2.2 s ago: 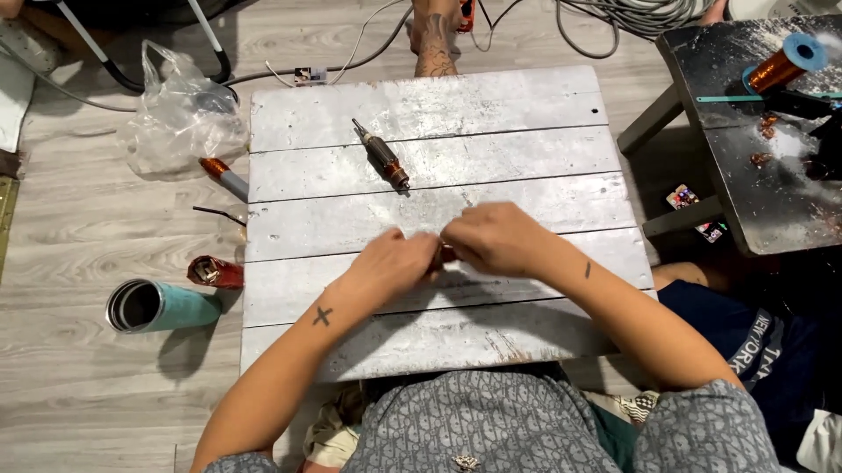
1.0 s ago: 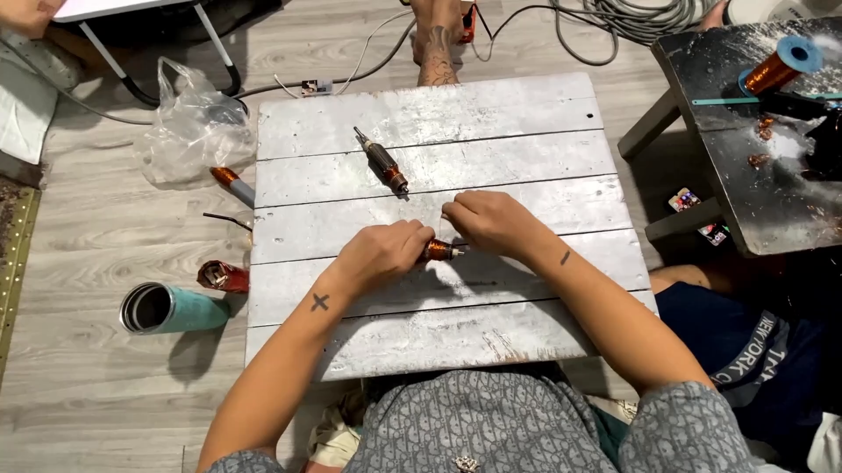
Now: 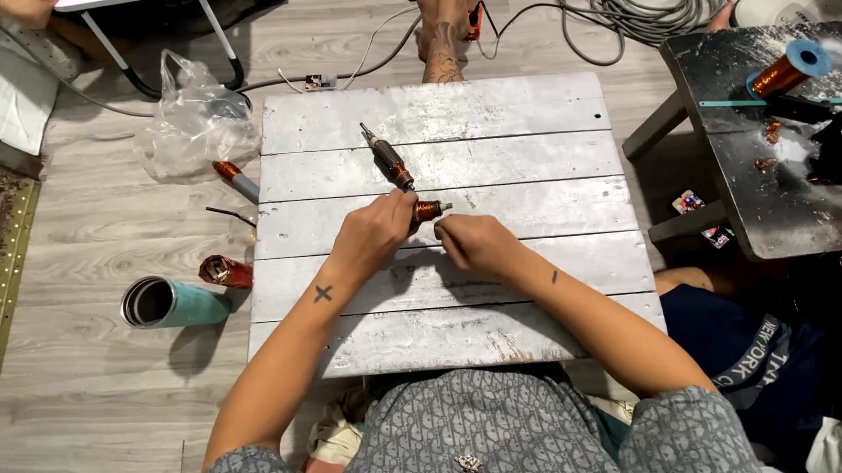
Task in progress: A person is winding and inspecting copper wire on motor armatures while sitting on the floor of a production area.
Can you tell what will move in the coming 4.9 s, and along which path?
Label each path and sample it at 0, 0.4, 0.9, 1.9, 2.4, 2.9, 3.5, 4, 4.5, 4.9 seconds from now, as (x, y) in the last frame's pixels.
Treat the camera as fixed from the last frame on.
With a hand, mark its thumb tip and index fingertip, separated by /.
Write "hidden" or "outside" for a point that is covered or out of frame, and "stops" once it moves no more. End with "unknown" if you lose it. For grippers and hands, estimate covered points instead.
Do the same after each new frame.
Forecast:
copper-wound motor armature: (410, 213) (428, 252) (412, 224) (362, 200) (386, 212) (422, 214) (427, 239) (412, 219) (378, 193) (290, 165)
dark motor armature with shaft: (388, 160) (388, 160) (388, 160) (477, 166) (502, 167) (506, 180) (506, 180) (506, 180) (508, 196) (551, 160)
left hand: (415, 207)/(407, 196) (429, 242)/(424, 235) (424, 235)/(410, 207) (389, 199)/(370, 191) (414, 214)/(396, 199) (449, 222)/(431, 199) (433, 249)/(417, 232) (437, 221)/(419, 221) (398, 186)/(397, 205) (266, 141)/(297, 158)
right hand: (439, 231)/(442, 236) (445, 220)/(447, 219) (435, 225)/(435, 242) (390, 202)/(352, 200) (503, 181)/(501, 156) (451, 230)/(457, 234) (447, 216)/(452, 223) (440, 226)/(448, 240) (510, 212)/(499, 183) (547, 175)/(541, 150)

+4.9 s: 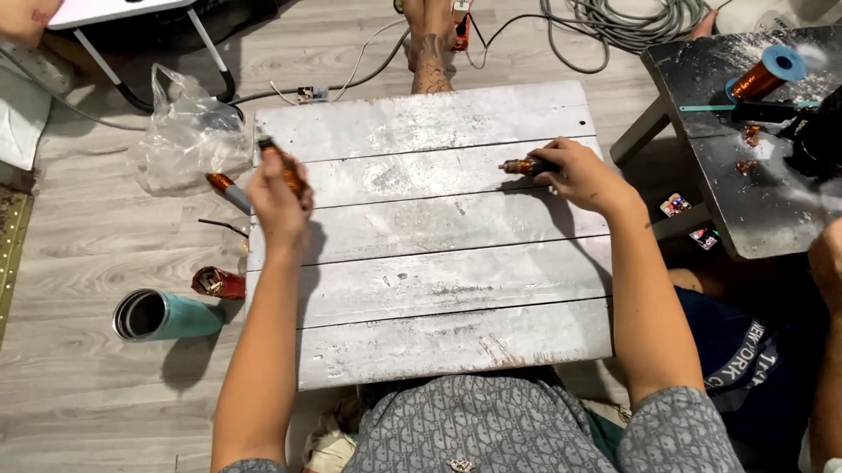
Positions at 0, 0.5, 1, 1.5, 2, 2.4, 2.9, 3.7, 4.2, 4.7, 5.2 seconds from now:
copper-wound motor armature: (286, 172) (235, 171) (361, 198) (381, 208) (397, 249) (393, 224) (383, 219) (373, 196) (376, 202) (391, 215) (398, 217)
left hand: (261, 149)/(292, 165) (213, 141)/(249, 162) (387, 202)/(365, 197) (405, 212)/(387, 201) (415, 261)/(405, 255) (411, 238)/(389, 233) (404, 230)/(406, 223) (395, 199)/(383, 214) (393, 196)/(383, 221) (413, 220)/(398, 220) (419, 220)/(402, 220)
right hand: (538, 180)/(532, 155) (511, 149)/(524, 126) (389, 223)/(388, 187) (416, 211)/(410, 225) (436, 222)/(423, 228) (420, 227)/(420, 229) (427, 214)/(417, 216) (429, 222)/(429, 238) (439, 215)/(437, 229) (457, 188)/(447, 182) (427, 216)/(414, 160)

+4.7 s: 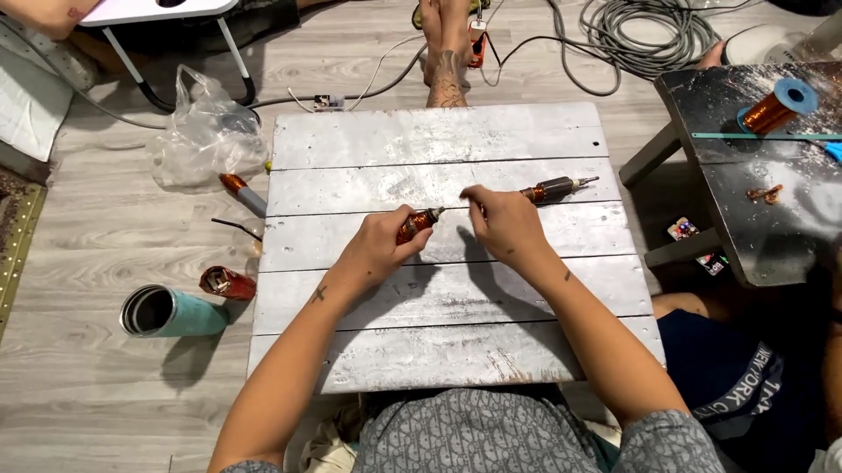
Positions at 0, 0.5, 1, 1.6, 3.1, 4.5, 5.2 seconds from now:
copper-wound motor armature: (409, 225) (415, 227) (409, 225) (411, 223) (426, 273) (414, 250) (419, 259)
left hand: (431, 231)/(415, 230) (437, 232)/(418, 231) (431, 229)/(413, 227) (430, 229)/(410, 224) (438, 291)/(423, 286) (430, 265)/(413, 270) (436, 276)/(434, 275)
right hand: (474, 203)/(465, 196) (444, 228)/(436, 173) (467, 213)/(444, 186) (445, 222)/(447, 222) (444, 221)/(445, 224) (440, 238)/(446, 246) (460, 228)/(456, 228)

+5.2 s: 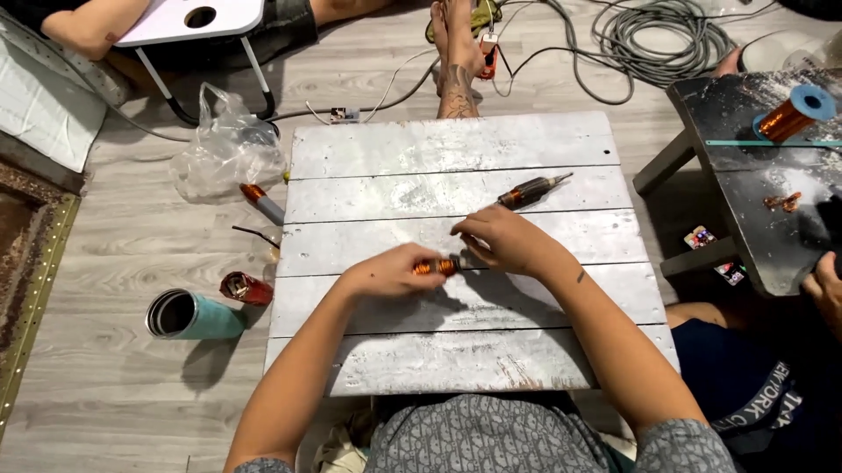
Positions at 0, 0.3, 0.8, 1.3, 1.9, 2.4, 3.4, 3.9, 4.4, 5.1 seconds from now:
copper-wound motor armature: (428, 267) (431, 257) (417, 231) (391, 213) (349, 196) (261, 178) (415, 267) (423, 284) (420, 291) (407, 263)
dark motor armature with shaft: (531, 192) (531, 192) (531, 192) (457, 201) (494, 183) (570, 195) (586, 192) stops
left hand: (444, 283)/(442, 282) (451, 267)/(435, 277) (448, 231)/(429, 256) (410, 208)/(409, 233) (359, 179)/(372, 202) (239, 153)/(267, 168) (436, 285)/(420, 284) (438, 307)/(430, 299) (427, 317)/(415, 304) (435, 284)/(427, 277)
right hand: (467, 236)/(463, 235) (458, 247)/(468, 250) (447, 241)/(441, 243) (455, 224)/(441, 197) (493, 197)/(502, 176) (574, 204)/(561, 181) (436, 234)/(445, 253) (441, 246)/(446, 264) (435, 237)/(451, 251) (440, 233)/(437, 241)

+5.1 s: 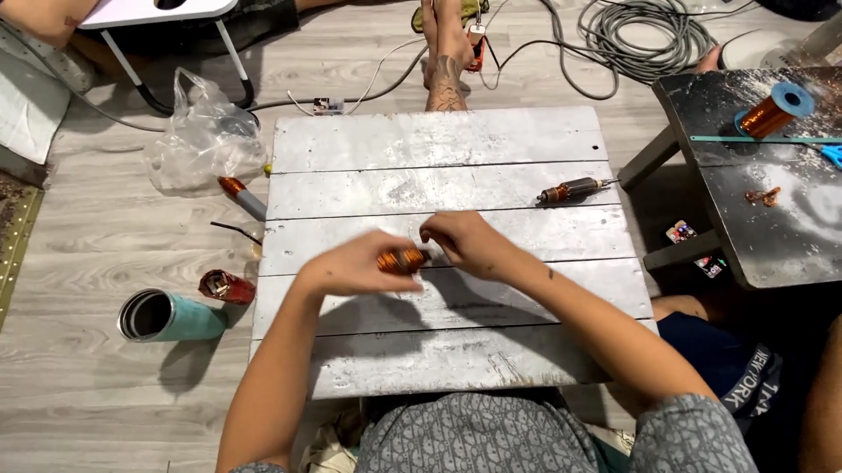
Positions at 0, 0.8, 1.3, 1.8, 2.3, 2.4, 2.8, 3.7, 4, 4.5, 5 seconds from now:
copper-wound motor armature: (396, 261) (413, 254) (418, 272) (417, 276) (423, 247) (418, 249) (416, 235) (423, 240) (438, 272) (437, 278) (444, 294)
left hand: (425, 283)/(417, 276) (426, 271)/(415, 265) (426, 294)/(415, 284) (419, 294)/(415, 288) (431, 266)/(418, 259) (430, 265)/(419, 257) (426, 252)/(414, 243) (431, 264)/(423, 251) (443, 291)/(440, 282) (433, 294)/(433, 288) (440, 308)/(439, 299)
right hand: (430, 231)/(426, 239) (435, 263)/(437, 263) (455, 277)/(455, 284) (454, 317)/(450, 324) (465, 281)/(456, 288) (465, 275)/(455, 277) (457, 276)/(448, 281) (453, 234)/(441, 235) (471, 219)/(466, 225) (465, 234)/(459, 235) (469, 238)/(465, 246)

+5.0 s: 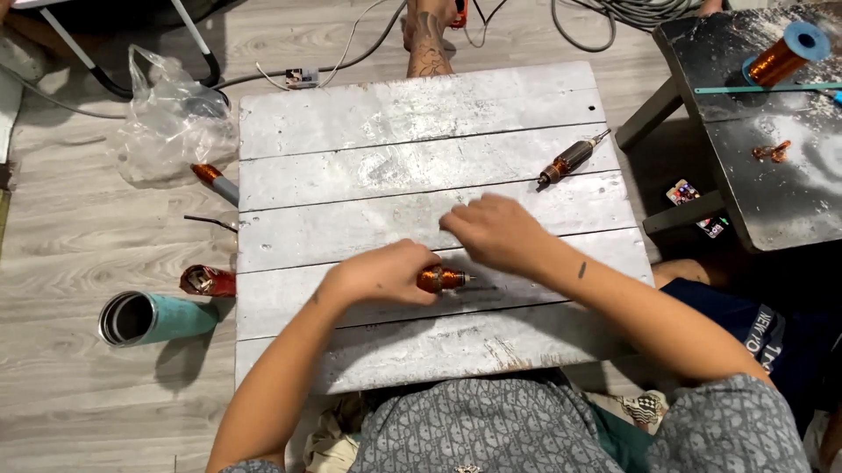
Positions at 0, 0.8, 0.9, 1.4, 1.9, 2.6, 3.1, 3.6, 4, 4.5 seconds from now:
copper-wound motor armature: (433, 279) (421, 257) (426, 230) (451, 281) (422, 260) (419, 259) (379, 205) (348, 178) (253, 153) (213, 114)
dark motor armature with shaft: (571, 159) (571, 159) (571, 159) (571, 159) (571, 159) (571, 159) (571, 159) (473, 295) (577, 208) (574, 161)
left hand: (428, 294)/(428, 284) (428, 277)/(420, 264) (435, 250)/(421, 242) (455, 300)/(448, 287) (435, 280)/(431, 270) (440, 274)/(418, 272) (410, 214)/(386, 228) (382, 172)/(366, 204) (254, 125)/(269, 159) (221, 81)/(237, 118)
right hand: (455, 219)/(451, 227) (450, 250)/(449, 254) (450, 245)/(449, 251) (467, 205)/(474, 215) (459, 227)/(460, 235) (440, 221)/(439, 229) (423, 236)/(431, 246) (462, 309)/(485, 247) (563, 221)/(557, 194) (581, 174)/(557, 153)

